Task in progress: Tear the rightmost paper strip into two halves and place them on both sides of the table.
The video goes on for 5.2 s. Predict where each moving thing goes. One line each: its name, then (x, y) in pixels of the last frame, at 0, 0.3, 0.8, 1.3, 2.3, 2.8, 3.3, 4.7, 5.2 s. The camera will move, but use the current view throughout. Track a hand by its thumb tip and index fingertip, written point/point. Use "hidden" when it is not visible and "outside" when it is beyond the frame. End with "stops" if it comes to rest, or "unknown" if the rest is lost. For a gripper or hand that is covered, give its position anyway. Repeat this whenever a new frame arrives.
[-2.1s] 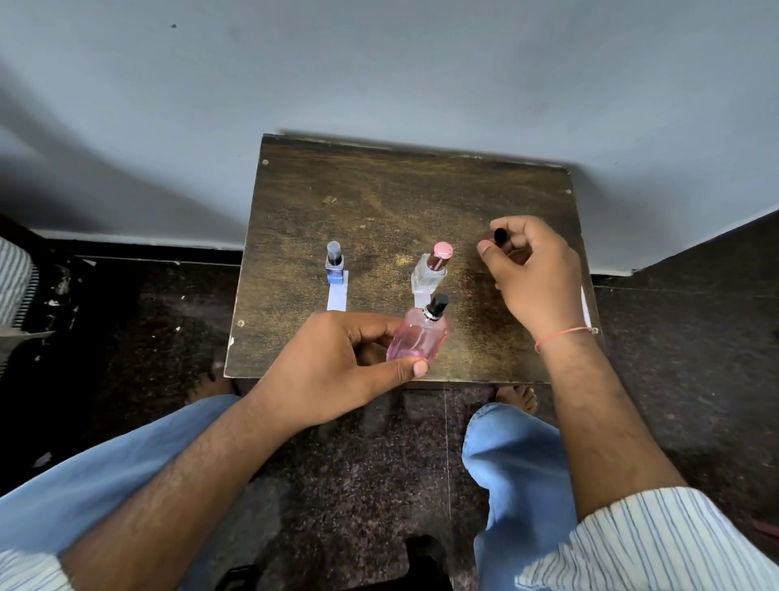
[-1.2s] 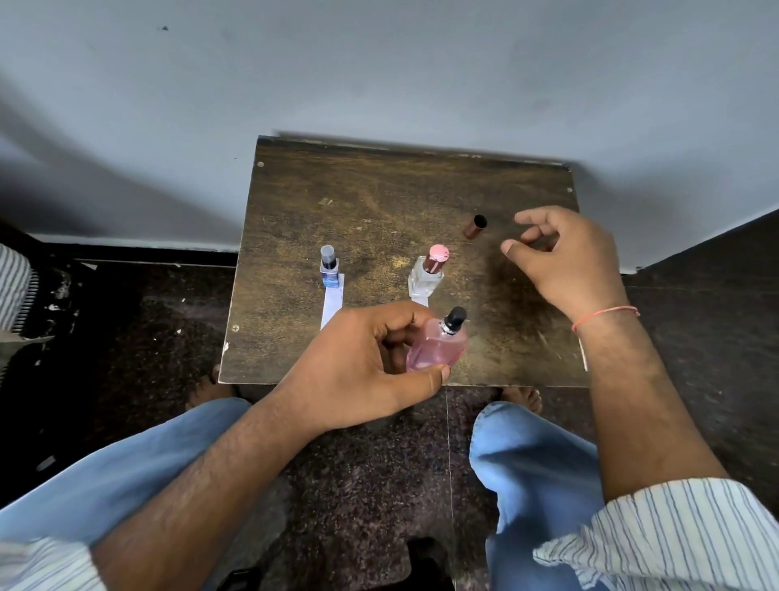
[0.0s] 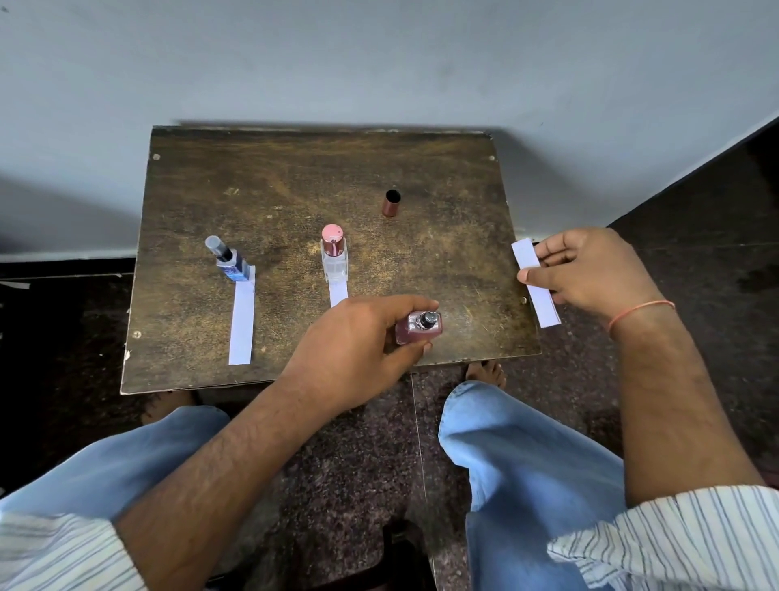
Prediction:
white paper strip: (536, 283) (520, 258) (341, 295) (224, 407) (226, 343) (226, 346) (231, 338) (211, 324) (232, 317)
white paper strip: hidden hidden hidden (234, 420) (248, 359) (253, 335) (281, 332) hidden (282, 350)
left hand: (430, 344)/(440, 297) (418, 360)/(417, 291) (327, 312)/(351, 328) (238, 293)/(290, 335) (255, 288)/(291, 313) (263, 288)/(295, 319) (277, 299)/(292, 337) (242, 265)/(256, 345) (258, 276)/(271, 344)
right hand: (515, 280)/(527, 260) (507, 252)/(519, 227) (366, 283)/(372, 244) (253, 375)/(265, 365) (261, 400)/(252, 349) (270, 367)/(261, 353) (281, 335)/(282, 335) (246, 378)/(264, 320) (277, 347)/(277, 308)

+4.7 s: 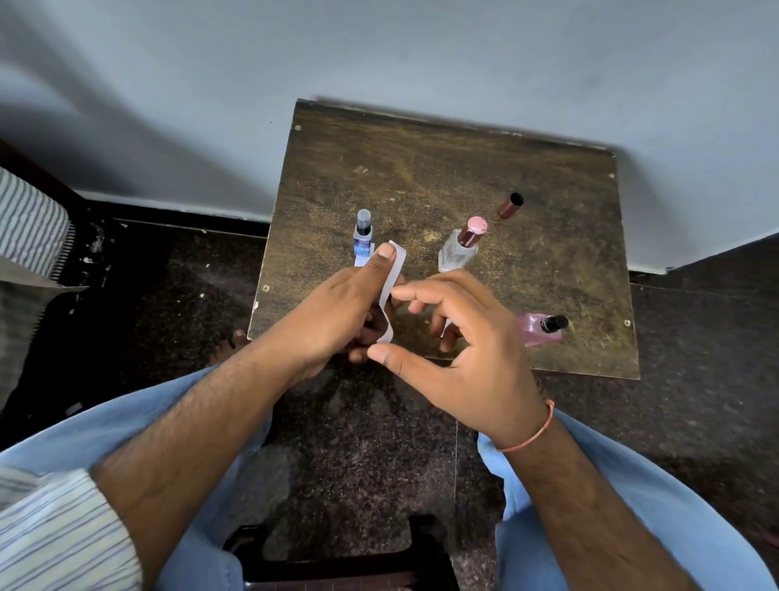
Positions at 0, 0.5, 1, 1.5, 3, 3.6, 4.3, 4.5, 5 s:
white paper strip: (388, 290) (401, 287) (408, 289) (424, 268) (382, 259) (401, 285) (639, 258) (637, 304) (606, 305)
white paper strip: hidden (414, 327) (464, 284) (461, 313) (443, 330) (411, 399) (452, 362) (446, 365) (436, 369)
left hand: (393, 241)/(405, 317) (405, 254)/(406, 319) (415, 256)/(426, 340) (417, 270)/(412, 337) (425, 279)/(410, 297) (428, 334)/(403, 346) (452, 313)/(447, 320) (464, 320)/(457, 316) (452, 321)/(468, 318)
right hand: (382, 346)/(404, 296) (408, 323)/(417, 286) (454, 284)/(457, 283) (431, 295)/(438, 276) (444, 293)/(444, 284) (416, 293)/(410, 307) (653, 243)/(654, 230) (637, 285)/(641, 267) (606, 289)/(612, 270)

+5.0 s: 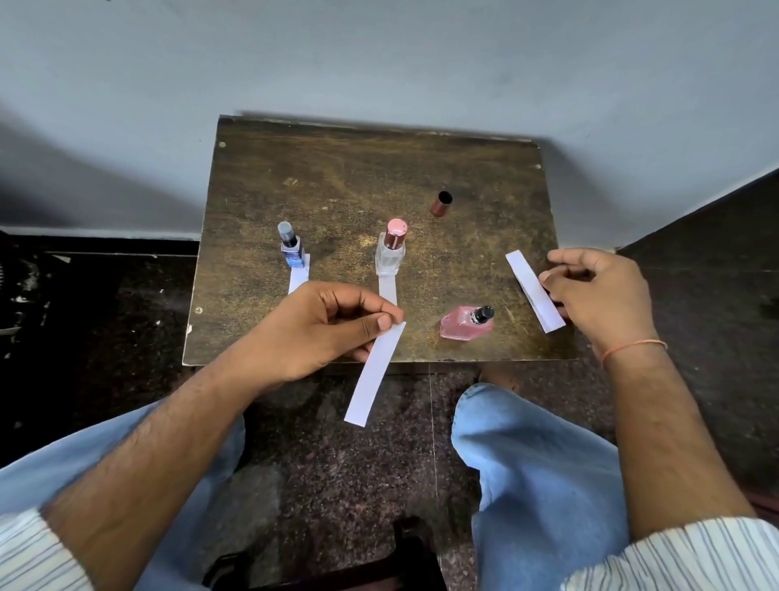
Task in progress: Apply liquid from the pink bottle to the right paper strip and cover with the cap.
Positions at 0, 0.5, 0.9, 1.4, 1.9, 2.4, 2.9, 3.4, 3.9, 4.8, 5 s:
pink perfume bottle: (465, 323) (465, 323) (457, 314) (451, 290) (418, 314) (414, 304) (393, 309) (384, 317) (383, 313) (388, 316) (388, 317)
white paper strip: (374, 373) (357, 347) (354, 335) (348, 333) (350, 338) (347, 289) (321, 266) (332, 294) (332, 288) (319, 250) (321, 259)
left hand: (386, 323)/(401, 319) (374, 338)/(387, 298) (368, 327)/(375, 276) (374, 322)/(361, 297) (373, 331)/(359, 305) (361, 299)/(374, 309) (366, 287)/(377, 281) (368, 303)/(387, 289) (366, 298)/(379, 286) (338, 259)/(374, 273) (331, 249)/(369, 276)
right hand: (541, 276)/(545, 257) (492, 333)/(478, 286) (464, 337)/(458, 305) (458, 289)/(443, 270) (384, 305)/(393, 303) (394, 300)/(407, 296) (370, 330)/(384, 318) (364, 345)/(375, 336) (358, 340)/(380, 329) (363, 332)/(368, 326) (367, 310)/(366, 319)

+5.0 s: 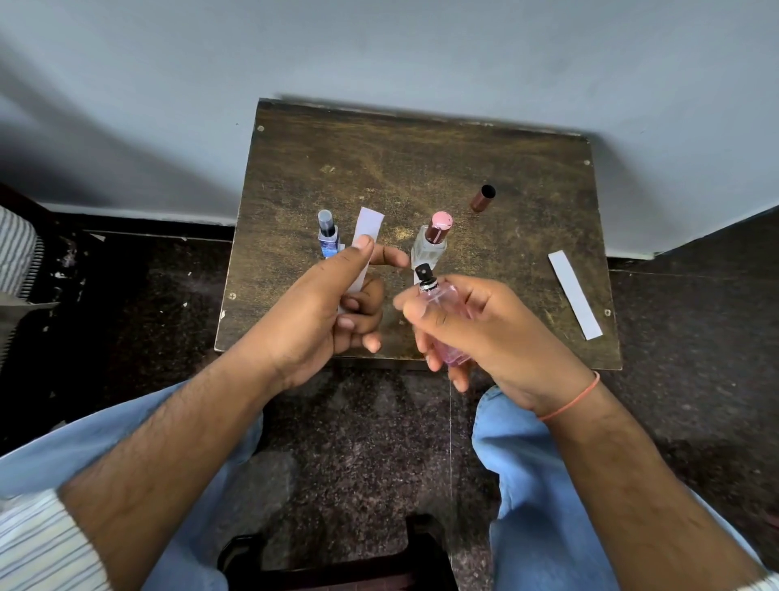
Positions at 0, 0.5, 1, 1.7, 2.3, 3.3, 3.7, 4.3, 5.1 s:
pink perfume bottle: (446, 317) (453, 314) (469, 305) (468, 286) (472, 288) (499, 305) (514, 301) (537, 269) (543, 267)
white paper strip: (362, 250) (371, 290) (390, 320) (392, 324) (392, 324) (421, 316) (454, 320) (502, 299) (500, 303)
left hand: (373, 241)/(410, 271) (385, 287)/(396, 325) (402, 301)/(421, 343) (404, 306)/(415, 346) (404, 306)/(417, 346) (425, 288)/(435, 346) (455, 291)/(463, 352) (444, 306)/(430, 391) (431, 295)/(416, 383)
right hand: (408, 306)/(404, 315) (457, 255)/(412, 303) (465, 249)/(426, 292) (441, 271)/(459, 298) (444, 270)/(462, 300) (446, 300)/(444, 317) (461, 305)/(465, 324) (507, 283)/(524, 302) (517, 276)/(531, 269)

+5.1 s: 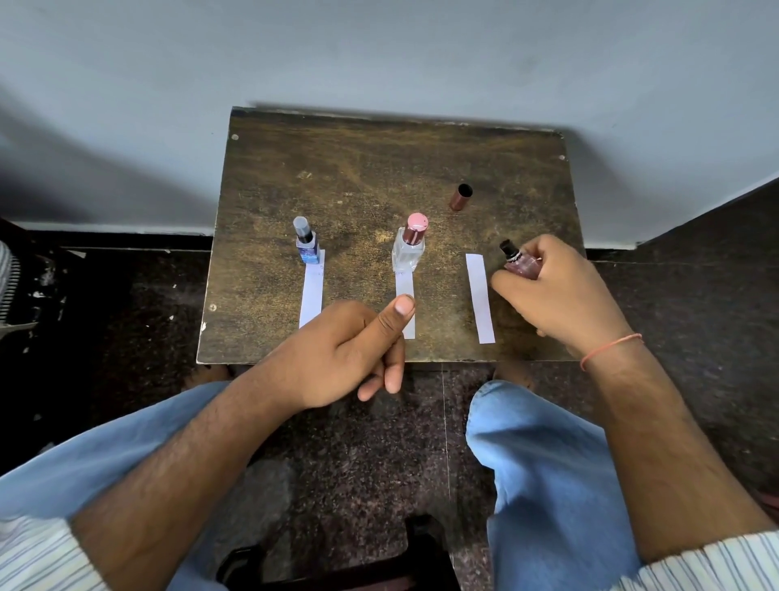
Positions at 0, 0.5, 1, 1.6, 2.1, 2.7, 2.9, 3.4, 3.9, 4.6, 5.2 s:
pink perfume bottle: (522, 263) (437, 316) (393, 316) (375, 296) (386, 313) (393, 318) (393, 319) (399, 301) (481, 275) (486, 246) (488, 249)
metallic pink bottle cap: (460, 197) (460, 197) (460, 197) (475, 176) (463, 267) (433, 297) (428, 298) (423, 271) (509, 245) (509, 220) (510, 229)
left hand: (410, 296)/(400, 385) (423, 341)/(435, 287) (399, 330)/(385, 301) (375, 315)/(374, 292) (402, 333)/(405, 309) (412, 340)/(418, 313) (410, 341)/(415, 308) (414, 333)/(417, 293) (417, 343)/(418, 290) (420, 346)/(417, 326) (419, 345)/(416, 328)
right hand: (498, 273)/(511, 265) (403, 353)/(416, 290) (479, 215)/(495, 203) (466, 184)/(471, 166) (469, 290)/(474, 263) (444, 309)/(431, 285) (436, 309)/(425, 289) (419, 326)/(420, 281) (504, 287)/(499, 249) (500, 255)/(501, 220) (503, 261)/(502, 227)

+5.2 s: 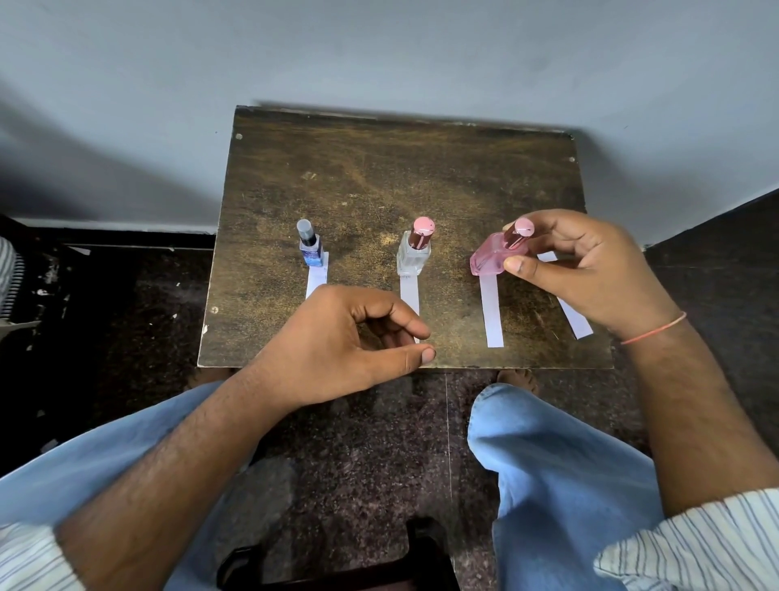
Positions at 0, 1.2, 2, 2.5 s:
white paper strip: (567, 301) (566, 293) (572, 291) (584, 290)
right hand: (511, 266)/(510, 232) (556, 281)/(563, 263) (558, 273)/(569, 265) (578, 266)/(587, 264)

